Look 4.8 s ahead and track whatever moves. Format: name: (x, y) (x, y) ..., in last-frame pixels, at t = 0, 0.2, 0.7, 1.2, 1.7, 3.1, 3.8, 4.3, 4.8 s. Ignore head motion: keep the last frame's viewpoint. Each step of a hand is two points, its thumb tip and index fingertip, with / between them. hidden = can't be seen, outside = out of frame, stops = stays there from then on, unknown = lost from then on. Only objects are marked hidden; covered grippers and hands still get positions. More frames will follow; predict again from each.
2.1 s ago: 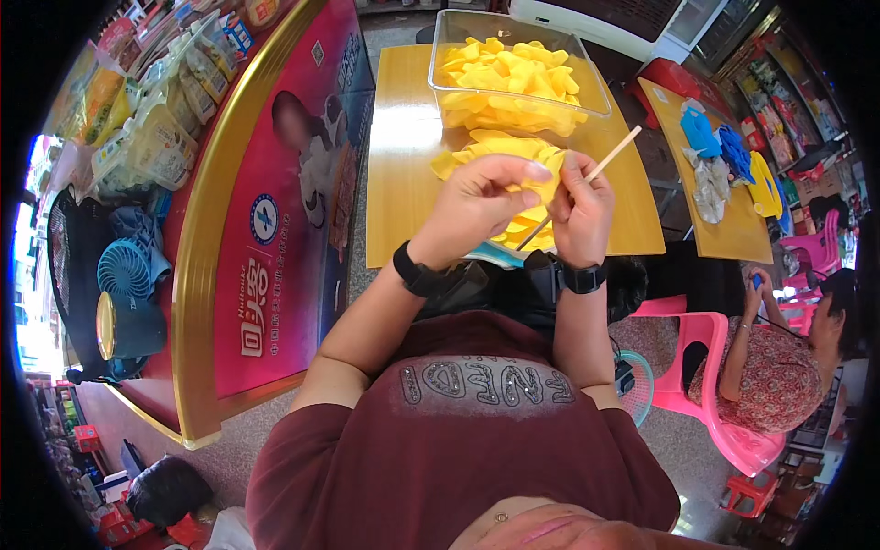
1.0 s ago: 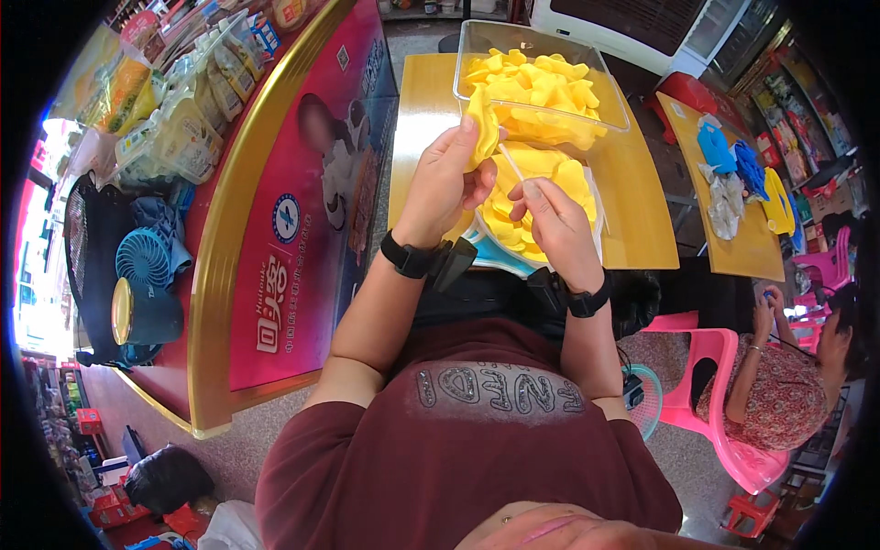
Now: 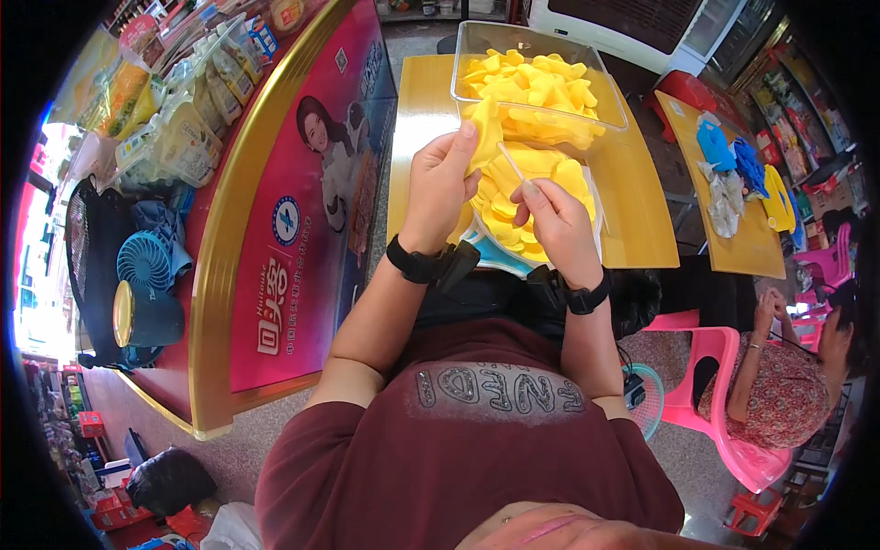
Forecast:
yellow fabric star piece: (484, 133) (483, 134) (529, 161) (530, 166) (532, 177) (517, 179) stops
left hand: (468, 126)/(489, 140) (463, 127)/(484, 146) (523, 172)/(525, 173) (534, 170)/(536, 175) (533, 157)/(541, 159) (510, 157)/(521, 160) (518, 159)/(531, 160) (515, 156)/(528, 153) (513, 156)/(521, 161)
right hand: (530, 190)/(519, 203) (530, 191)/(519, 203) (544, 179)/(528, 189) (541, 188)/(527, 196) (534, 191)/(524, 201) (535, 191)/(516, 206) (535, 197)/(524, 207) stops

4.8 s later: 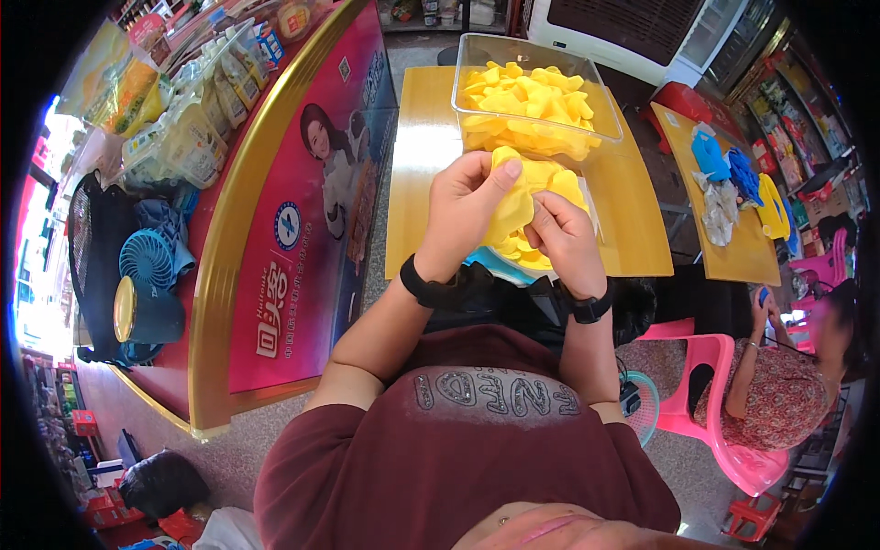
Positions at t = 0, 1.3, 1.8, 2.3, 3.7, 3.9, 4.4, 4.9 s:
thin wooden stick: hidden hidden hidden hidden (527, 196) (543, 190) (597, 171) (578, 174)
yellow fabric star piece: (512, 192) (514, 164) (514, 168) (520, 175) (504, 191) (530, 169) (490, 84) hidden
left hand: (510, 166)/(518, 170) (509, 166)/(509, 149) (521, 171)/(518, 177) (519, 179)/(526, 179) (519, 178)/(518, 183) (517, 175)/(516, 182) (507, 76)/(482, 65) (443, 511)/(470, 527)
right hand: (531, 207)/(523, 220) (527, 198)/(518, 214) (534, 197)/(525, 208) (535, 196)/(523, 209) (526, 200)/(517, 218) (543, 188)/(530, 206) (599, 175)/(584, 189) (578, 179)/(569, 195)

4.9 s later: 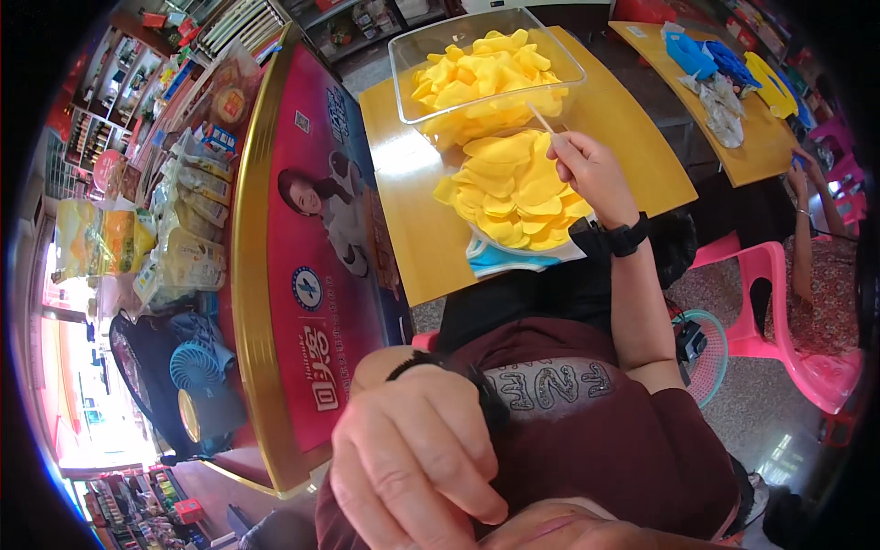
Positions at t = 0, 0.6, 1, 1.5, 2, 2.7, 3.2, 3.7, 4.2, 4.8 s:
thin wooden stick: (554, 136) (569, 154) (569, 157) (579, 154) (566, 158) (556, 161) (563, 174) (547, 174) (679, 349) (650, 327)
yellow fabric star piece: hidden (543, 174) (550, 174) (548, 173) (525, 161) (518, 151) (519, 155) (505, 190) (498, 192) (503, 197)
left hand: (425, 544)/outside (391, 453)/(382, 448) (537, 228)/(537, 207) (542, 208)/(530, 194) (524, 184)/(521, 179) (502, 170)/(500, 159) (518, 176)/(498, 146) (494, 173)/(486, 148) (482, 169)/(482, 154) (490, 169)/(490, 155)
right hand: (555, 142)/(554, 161) (555, 170)/(571, 158) (564, 178)/(568, 152) (560, 174)/(566, 153) (544, 172)/(546, 173) (520, 172)/(529, 178) (539, 167)/(536, 173) (525, 179)/(522, 171) (690, 406)/(631, 380) (633, 457)/(644, 376)

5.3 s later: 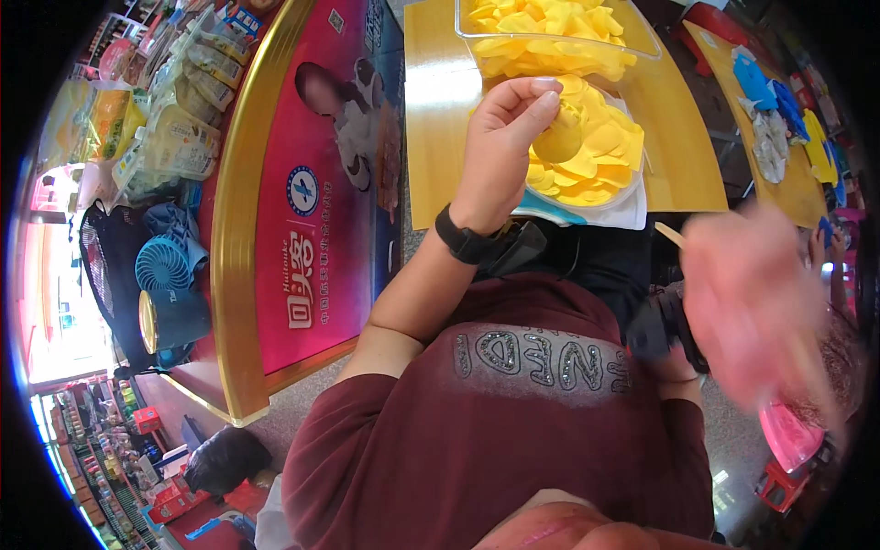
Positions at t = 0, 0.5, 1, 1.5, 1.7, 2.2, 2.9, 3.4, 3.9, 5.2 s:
thin wooden stick: (763, 313) (615, 137) (616, 136) (587, 147) (609, 139) (635, 135) (628, 130) (563, 120) (554, 127) hidden
yellow fabric star piece: (558, 131) (569, 128) (571, 121) (555, 122) (571, 114) (592, 136) (569, 113) (514, 78) (537, 102) (542, 108)
left hand: (551, 100)/(556, 86) (596, 141)/(581, 106) (552, 122)/(543, 108) (545, 117)/(543, 93) (556, 116)/(558, 88) (582, 121)/(586, 116) (573, 114)/(570, 108) (480, 66)/(518, 77) (513, 79)/(539, 88) (552, 96)/(563, 104)
right hand: (714, 352)/(717, 319) (583, 128)/(585, 131) (593, 125)/(596, 122) (555, 139)/(555, 136) (586, 129)/(579, 120) (622, 117)/(607, 114) (625, 112)/(601, 127) (571, 134)/(563, 151) (564, 135)/(556, 153) (565, 132)/(552, 149)

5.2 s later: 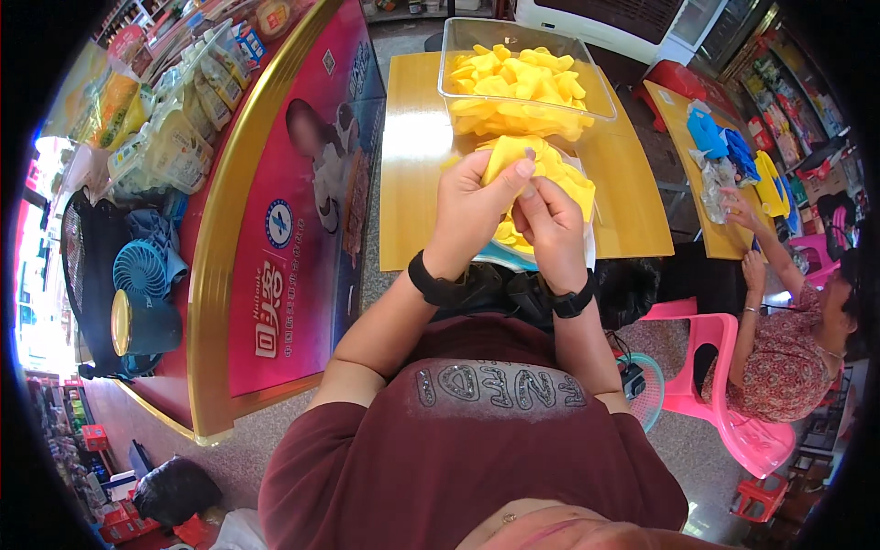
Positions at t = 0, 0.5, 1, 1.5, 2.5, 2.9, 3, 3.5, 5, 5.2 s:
yellow fabric star piece: (507, 165) (515, 171) (513, 165) (507, 161) (504, 166) (509, 166) (510, 167) (509, 181) (525, 170) (509, 172)
left hand: (516, 155)/(525, 162) (505, 160)/(511, 160) (512, 156)/(523, 153) (510, 152)/(524, 161) (503, 151)/(512, 137) (509, 155)/(524, 151) (509, 155)/(525, 153) (518, 162)/(530, 162) (525, 167)/(533, 171) (516, 157)/(521, 158)
right hand: (525, 187)/(513, 201) (533, 185)/(517, 202) (534, 179)/(520, 196) (522, 189)/(513, 204) (525, 185)/(515, 202) (529, 182)/(516, 201) (528, 182)/(515, 203) (522, 191)/(512, 206) (542, 181)/(529, 191) (533, 194)/(524, 200)

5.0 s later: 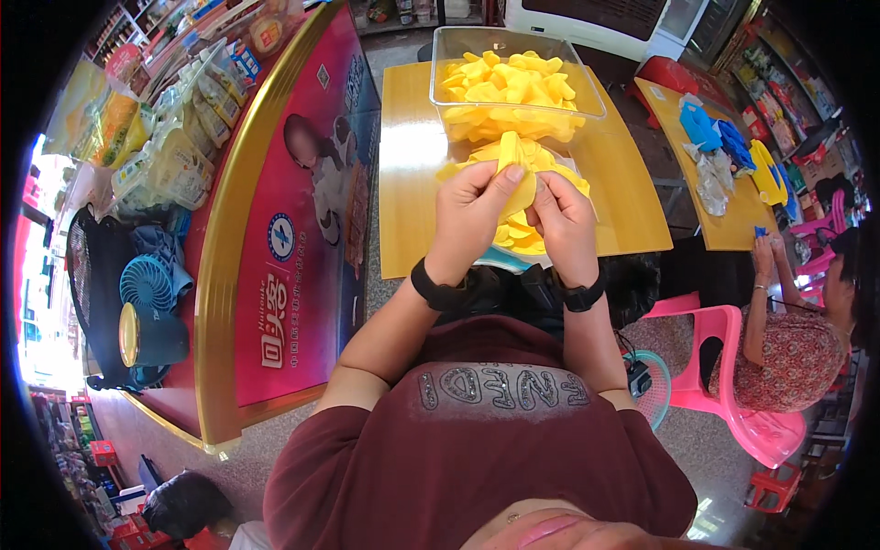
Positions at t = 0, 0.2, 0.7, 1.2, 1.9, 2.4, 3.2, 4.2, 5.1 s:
thin wooden stick: hidden hidden hidden (523, 174) hidden hidden (509, 183) (485, 209) hidden
yellow fabric star piece: (517, 173) (501, 177) (514, 184) (498, 188) (486, 187) (484, 177) (476, 175) (453, 172) (500, 179)
left hand: (516, 171)/(525, 174) (507, 161)/(513, 162) (515, 170)/(521, 167) (496, 161)/(500, 155) (489, 162)/(493, 159) (474, 149)/(485, 157) (481, 149)/(490, 156) (447, 141)/(468, 141) (475, 163)/(479, 137)
right hand: (535, 183)/(522, 193) (526, 197)/(518, 203) (522, 194)/(511, 201) (525, 196)/(520, 187) (520, 195)/(510, 194) (507, 195)/(494, 199) (518, 195)/(508, 192) (503, 208)/(493, 215) (523, 188)/(508, 192)

